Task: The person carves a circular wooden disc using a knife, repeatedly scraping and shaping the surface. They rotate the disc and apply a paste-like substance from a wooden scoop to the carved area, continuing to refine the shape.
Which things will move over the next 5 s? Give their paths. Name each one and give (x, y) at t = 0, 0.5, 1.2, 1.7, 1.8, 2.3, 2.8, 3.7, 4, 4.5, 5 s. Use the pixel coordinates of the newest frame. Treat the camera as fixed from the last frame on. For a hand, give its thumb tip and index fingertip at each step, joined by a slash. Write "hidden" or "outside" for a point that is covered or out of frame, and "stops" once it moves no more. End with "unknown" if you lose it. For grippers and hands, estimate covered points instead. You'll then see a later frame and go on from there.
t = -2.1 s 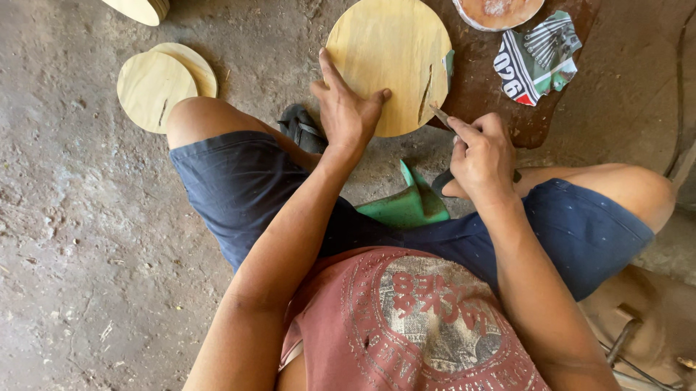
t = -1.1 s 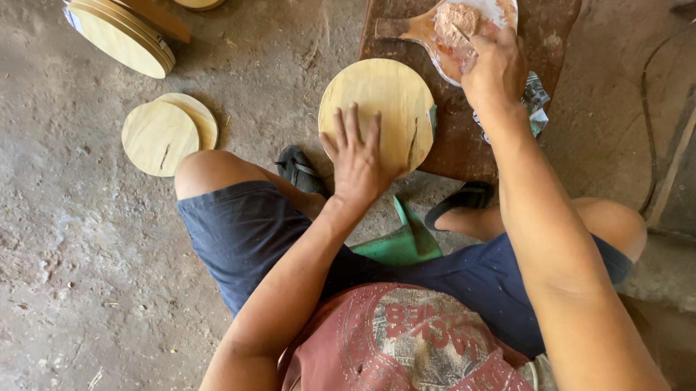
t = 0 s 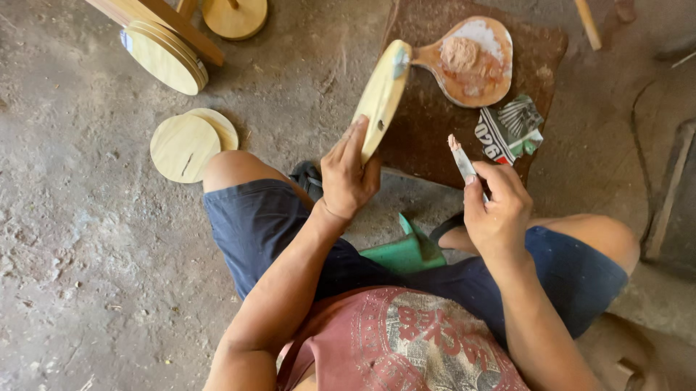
round wooden disc with a crack and green patch: (381, 100) (401, 136) (404, 135) (409, 136) (410, 134) (410, 140) (411, 140) (412, 138) (413, 140) stops
knife with a dark handle: (467, 169) (429, 163) (435, 165) (442, 166) (440, 167) (449, 168) (455, 170) (455, 170) (452, 171) (478, 165) (466, 166)
left hand: (369, 154)/(363, 118) (398, 180)/(389, 145) (405, 183)/(397, 145) (408, 185)/(401, 144) (410, 184)/(403, 145) (413, 190)/(406, 148) (417, 189)/(409, 149) (415, 188)/(410, 148) (416, 189)/(411, 148) (417, 196)/(418, 154) (412, 190)/(412, 150)
right hand: (474, 177)/(475, 165) (439, 180)/(432, 156) (454, 191)/(437, 166) (462, 192)/(451, 169) (453, 192)/(445, 169) (478, 192)/(457, 168) (479, 192)/(464, 171) (474, 191)/(464, 168) (460, 192)/(458, 170) (509, 185)/(491, 169) (486, 178)/(472, 163)

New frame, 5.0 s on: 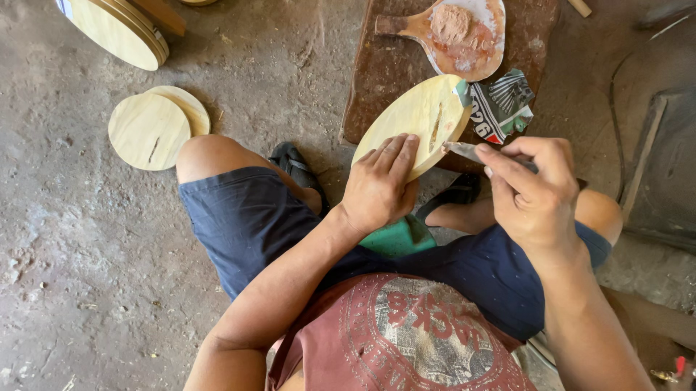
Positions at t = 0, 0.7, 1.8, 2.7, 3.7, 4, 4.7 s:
round wooden disc with a crack and green patch: (413, 127) (405, 100) (391, 86) (404, 106) (409, 117) (408, 119) (408, 113)
knife with a dark handle: (471, 152) (503, 120) (470, 74) (442, 141) (479, 127) (457, 135) (470, 144)
left hand: (409, 177)/(413, 134) (385, 151)/(384, 110) (380, 136)/(374, 101) (393, 158)/(390, 116) (408, 167)/(409, 123) (409, 167)/(409, 123) (403, 162)/(403, 119)
right hand: (491, 165)/(480, 149) (520, 137)/(517, 129) (480, 83)/(476, 71) (454, 161)/(455, 138) (506, 143)/(489, 121) (487, 147)/(469, 128) (484, 158)/(481, 141)

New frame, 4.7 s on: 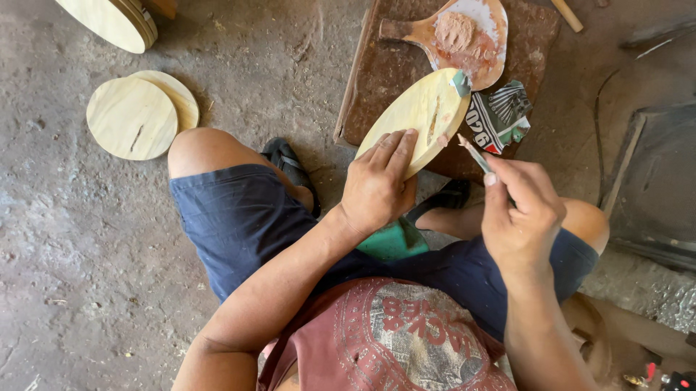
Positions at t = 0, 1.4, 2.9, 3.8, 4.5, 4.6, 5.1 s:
round wooden disc with a crack and green patch: (415, 122) (368, 121) (384, 98) stops
knife with a dark handle: (478, 159) (484, 135) (523, 94) stops
torn printed sheet marked 2026: (498, 116) (498, 116) (471, 159) (427, 177) (453, 172) (463, 176) (498, 143)
small grey-green printed scrap: hidden hidden hidden hidden (397, 135) (385, 124) (403, 139)
left hand: (408, 171)/(411, 128) (389, 168)/(399, 134) (417, 145)/(409, 121) (408, 146)/(408, 152) (398, 137)/(396, 138) (388, 130)/(388, 131) (402, 144)/(397, 132)
right hand: (491, 173)/(489, 157) (470, 152)/(473, 136) (460, 147)/(459, 137) (421, 159)/(428, 159) (418, 156)/(428, 153) (431, 152)/(434, 152) (474, 120)/(487, 111)

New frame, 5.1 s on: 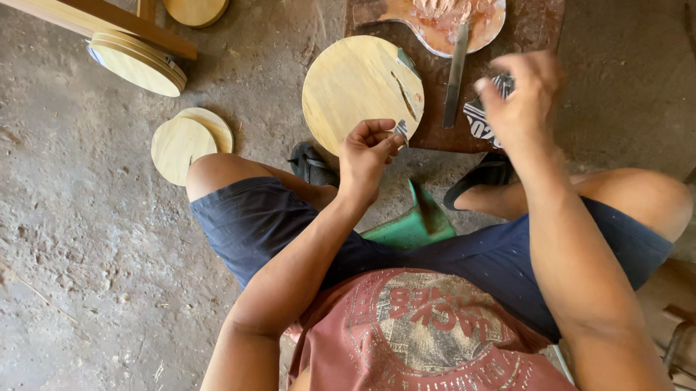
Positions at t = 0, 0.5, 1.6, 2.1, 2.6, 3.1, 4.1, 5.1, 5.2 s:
torn printed sheet marked 2026: (489, 113) (509, 112) (509, 112) (509, 112) (509, 112) (509, 112) (500, 111) (431, 154) (423, 153)
small grey-green printed scrap: (401, 129) (410, 108) (413, 105) (418, 109) (415, 107) stops
left hand: (399, 135)/(393, 124) (404, 113)/(396, 109) (409, 120)/(412, 94) (409, 130)/(413, 95) (416, 138)/(416, 104) (405, 54)/(407, 49) (403, 117)/(397, 99) (410, 150)/(411, 141) (409, 151)/(411, 144)
right hand: (480, 86)/(492, 72) (416, 116)/(418, 115) (422, 102)/(430, 103) (450, 92)/(455, 91) (470, 88)/(466, 87) (420, 76)/(423, 70) (510, 93)/(530, 69) (428, 154)/(420, 122) (421, 156)/(413, 140)

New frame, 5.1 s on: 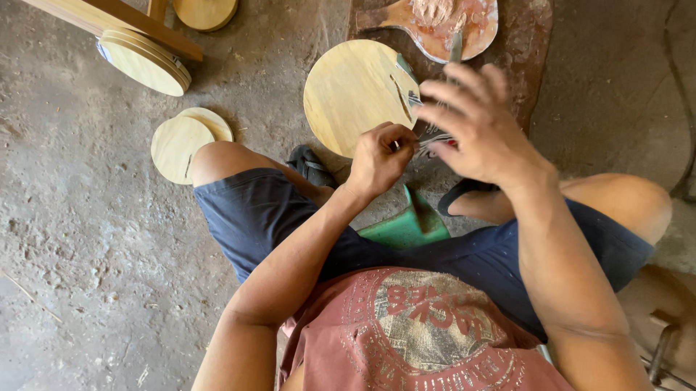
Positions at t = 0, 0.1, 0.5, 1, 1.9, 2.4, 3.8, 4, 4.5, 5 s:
round wooden disc with a crack and green patch: (361, 98) (361, 98) (361, 98) (361, 98) (361, 98) (361, 98) (398, 98) (406, 99) stops
torn printed sheet marked 2026: (435, 139) (427, 140) (426, 155) (427, 153) (433, 178) (480, 107) (502, 112) stops
small grey-green printed scrap: (413, 99) (413, 99) (413, 99) (413, 99) (413, 99) (413, 99) (408, 83) (418, 86) stops
small black-and-white striped scrap: hidden hidden hidden hidden (393, 134) (389, 123) (429, 109) (426, 112) (422, 111) (419, 108)
left hand: (413, 146)/(414, 138) (412, 147)/(414, 140) (413, 154)/(414, 150) (413, 142)/(412, 146) (397, 130)/(399, 132) (389, 122)/(383, 116) (375, 150)/(378, 117) (389, 153)/(389, 120) (390, 159)/(392, 120) (383, 153)/(389, 119)
right hand: (430, 149)/(424, 117) (424, 152)/(417, 135) (425, 160)/(425, 149) (419, 157)/(425, 144) (418, 153)/(424, 148) (495, 71)/(511, 56) (444, 111)/(442, 111) (441, 111)/(439, 111) (431, 108)/(436, 112) (461, 104)/(466, 91)

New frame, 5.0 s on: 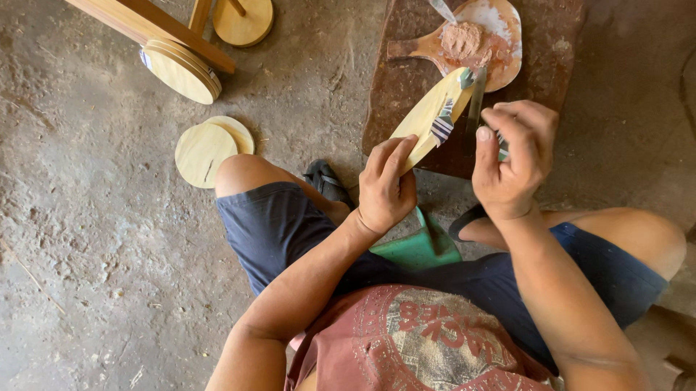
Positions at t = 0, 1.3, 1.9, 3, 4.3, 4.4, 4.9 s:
round wooden disc with a crack and green patch: (432, 119) (423, 143) (413, 137) (421, 141) (413, 141) (409, 137) (402, 167)
small grey-green printed scrap: (447, 108) hidden hidden hidden (425, 146) (424, 146) hidden
small black-and-white striped scrap: (440, 129) (442, 161) (421, 156) (410, 161) (409, 157) (408, 157) (433, 200)
left hand: (402, 169)/(412, 136) (394, 177)/(415, 152) (413, 170)/(407, 148) (409, 168)/(411, 146) (403, 164)/(403, 142) (401, 171)/(402, 146) (415, 225)/(426, 201)
right hand: (483, 128)/(489, 116) (440, 169)/(440, 156) (415, 160)/(419, 147) (426, 164)/(422, 162) (455, 160)/(473, 136) (511, 121)/(520, 110) (465, 124)/(443, 134)

